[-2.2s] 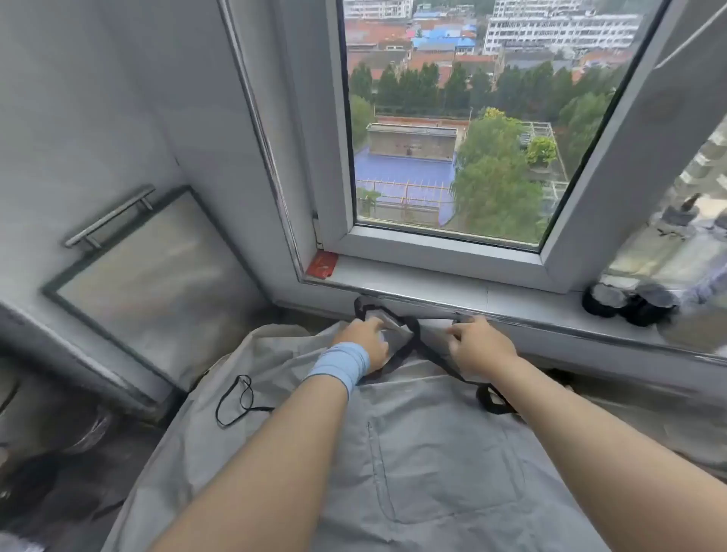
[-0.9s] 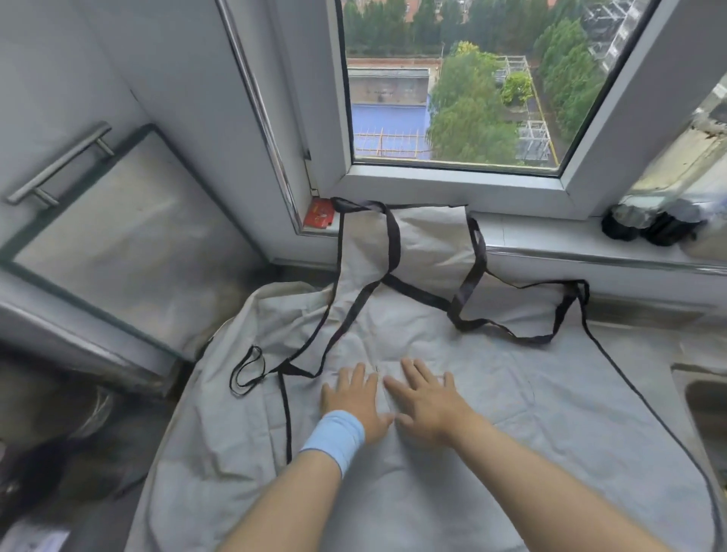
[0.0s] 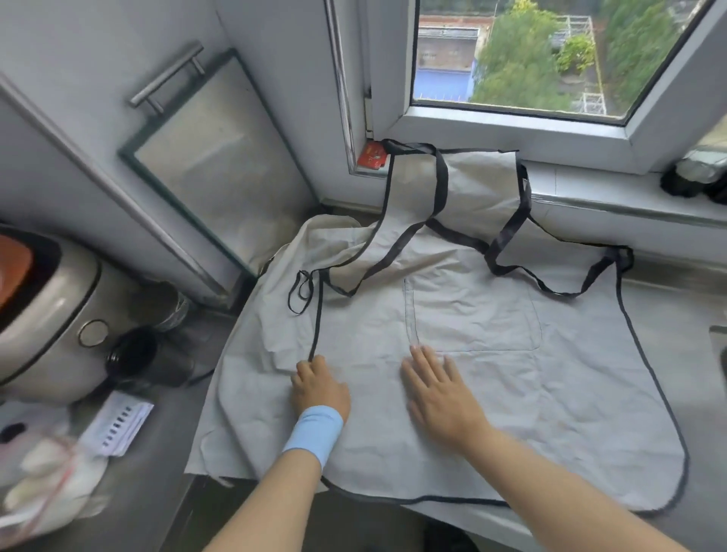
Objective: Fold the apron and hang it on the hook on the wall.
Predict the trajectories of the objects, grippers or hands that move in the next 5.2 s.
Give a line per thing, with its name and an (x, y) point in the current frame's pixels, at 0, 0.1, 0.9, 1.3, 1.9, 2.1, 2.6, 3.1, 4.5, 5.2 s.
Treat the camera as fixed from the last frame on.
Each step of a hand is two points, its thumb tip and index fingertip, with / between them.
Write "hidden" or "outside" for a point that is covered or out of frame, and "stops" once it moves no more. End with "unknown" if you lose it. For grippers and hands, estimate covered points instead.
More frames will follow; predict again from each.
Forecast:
beige apron with black trim and straps: (471, 336) (469, 343) (472, 381) (533, 400) (560, 385) (548, 382) (501, 371) (488, 363) (525, 374) (512, 374)
left hand: (340, 383)/(321, 362) (337, 403)/(311, 383) (345, 455)/(337, 434) (486, 447)/(475, 381) (495, 450)/(488, 413) (487, 453)/(480, 403) (424, 353)/(432, 341) (431, 325)/(434, 316) (506, 351)/(505, 360) (421, 349)/(432, 331)
right hand: (414, 406)/(415, 379) (413, 432)/(415, 396) (422, 498)/(412, 455) (495, 388)/(471, 402) (558, 452)/(536, 389) (533, 460)/(516, 409) (469, 336)/(448, 296) (438, 319)/(425, 322) (506, 376)/(499, 374) (482, 399)/(493, 356)

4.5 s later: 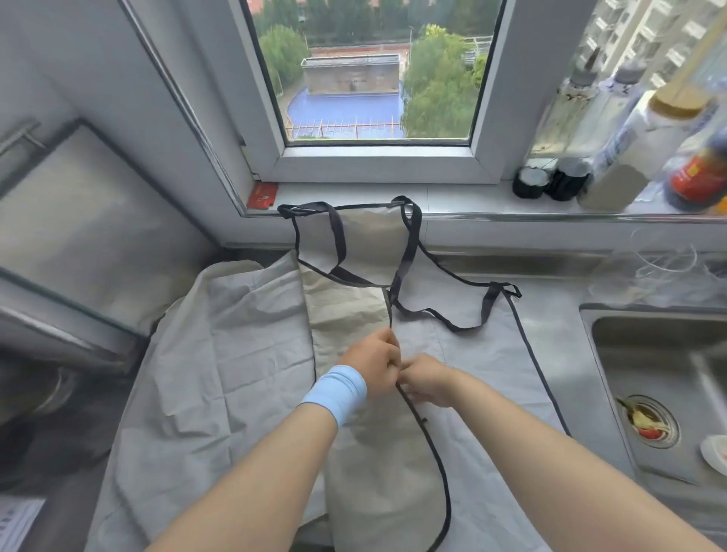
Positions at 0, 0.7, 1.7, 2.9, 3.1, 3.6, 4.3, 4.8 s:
beige apron with black trim and straps: (415, 381) (410, 383) (384, 375) (399, 397) (399, 402) (374, 410) (334, 397) (342, 377)
left hand: (392, 364)/(394, 372) (326, 376)/(336, 355) (410, 418)/(419, 399) (480, 487)/(476, 453) (478, 479)/(470, 440) (420, 392)/(427, 413) (288, 387)/(286, 380) (357, 323)/(378, 295)
right hand: (402, 386)/(393, 386) (388, 412)/(395, 368) (453, 429)/(468, 390) (502, 465)/(529, 449) (494, 475)/(497, 464) (400, 430)/(404, 442) (335, 411)/(328, 390) (383, 315)/(380, 288)

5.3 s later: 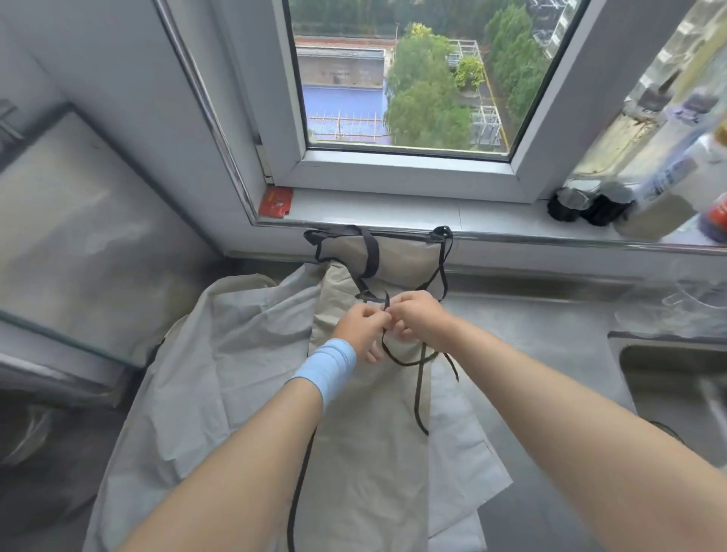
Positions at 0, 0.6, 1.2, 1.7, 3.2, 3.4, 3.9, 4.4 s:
beige apron with black trim and straps: (373, 398) (360, 396) (366, 389) (375, 374) (394, 395) (396, 398) (396, 413) (406, 407)
left hand: (393, 320)/(385, 322) (283, 281)/(294, 288) (312, 294)/(329, 291) (411, 287)/(418, 280) (365, 407)/(378, 357) (360, 420)/(371, 364) (417, 521)/(422, 469) outside/(406, 516)
right hand: (391, 320)/(387, 316) (379, 317)/(371, 307) (364, 318)/(339, 288) (435, 321)/(436, 307) (401, 379)/(390, 342) (400, 383)/(389, 342) (444, 498)/(421, 452) outside/(438, 513)

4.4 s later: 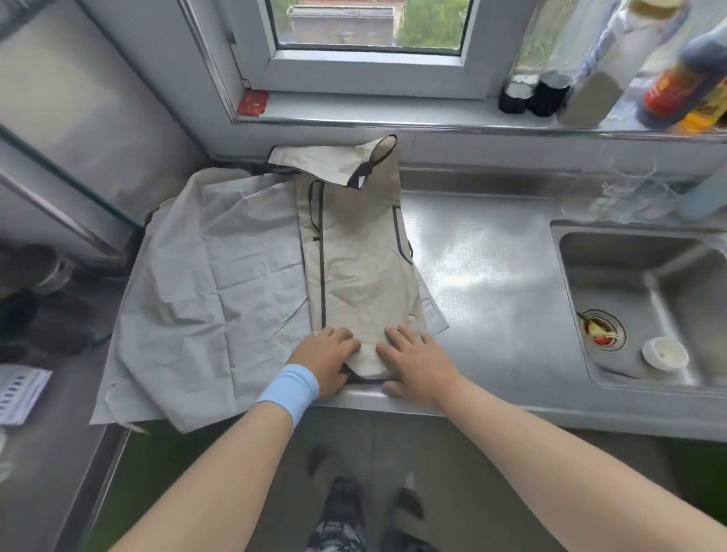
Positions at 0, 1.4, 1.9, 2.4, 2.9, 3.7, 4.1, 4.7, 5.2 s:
beige apron with black trim and straps: (358, 262) (380, 295) (377, 284) (374, 264) (372, 262) (374, 249) (371, 248) (377, 270) (375, 270)
left hand: (346, 371)/(356, 344) (339, 279)/(351, 256) (343, 237)/(347, 218) (314, 154)/(325, 151) (302, 148)/(308, 133) (338, 108)/(346, 114) (297, 107)/(277, 85) (355, 281)/(362, 275) (380, 365)/(379, 332)
right hand: (388, 384)/(384, 346) (402, 253)/(389, 255) (403, 224)/(372, 176) (412, 198)/(391, 198) (380, 181)/(384, 193) (368, 169)/(372, 131) (370, 103)/(377, 80) (395, 278)/(388, 267) (408, 369)/(405, 333)

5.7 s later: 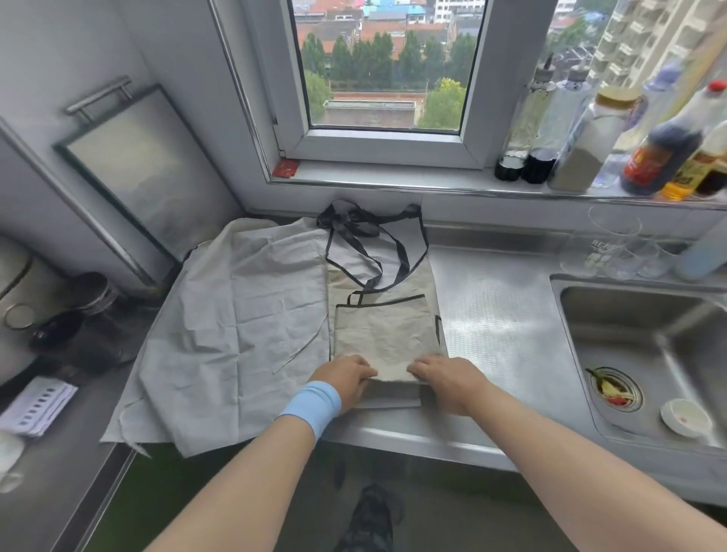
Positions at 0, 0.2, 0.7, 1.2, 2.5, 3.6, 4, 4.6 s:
beige apron with black trim and straps: (383, 307) (389, 332) (399, 340) (402, 318) (401, 302) (402, 317) (414, 330) (417, 320)
left hand: (369, 375)/(376, 372) (366, 371)/(362, 371) (359, 323)/(353, 324) (367, 288)/(360, 289) (351, 314)/(351, 334) (400, 391)/(395, 338) (377, 359)/(374, 361) (375, 315)/(378, 299)
right hand: (439, 385)/(414, 370) (443, 375)/(447, 373) (435, 310)/(431, 312) (432, 285)/(433, 287) (390, 324)/(390, 317) (446, 367)/(429, 331) (439, 344)/(450, 352) (427, 308)/(441, 310)

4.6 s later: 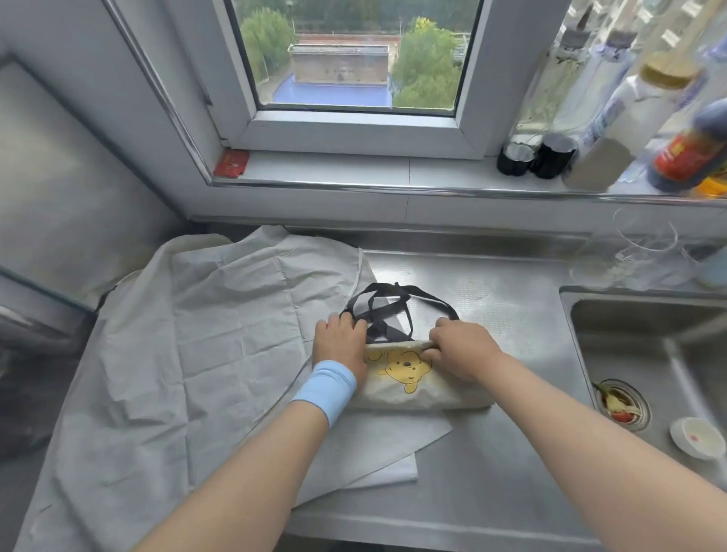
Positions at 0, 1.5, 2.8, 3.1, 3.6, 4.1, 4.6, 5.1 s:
beige apron with black trim and straps: (409, 364) (403, 367) (398, 359) (395, 351) (401, 343) (405, 344) (399, 338) (357, 376)
left hand: (358, 360)/(360, 338) (385, 411)/(379, 383) (370, 395)/(364, 363) (358, 359)/(359, 352) (365, 342)/(375, 342) (390, 359)/(405, 333) (379, 339)/(390, 336) (362, 413)/(372, 393)
right hand: (420, 348)/(437, 348) (425, 397)/(435, 398) (426, 389)/(433, 369) (434, 351)/(436, 354) (437, 343)/(426, 335) (421, 361)/(415, 335) (418, 342)/(415, 332) (407, 340)/(390, 309)

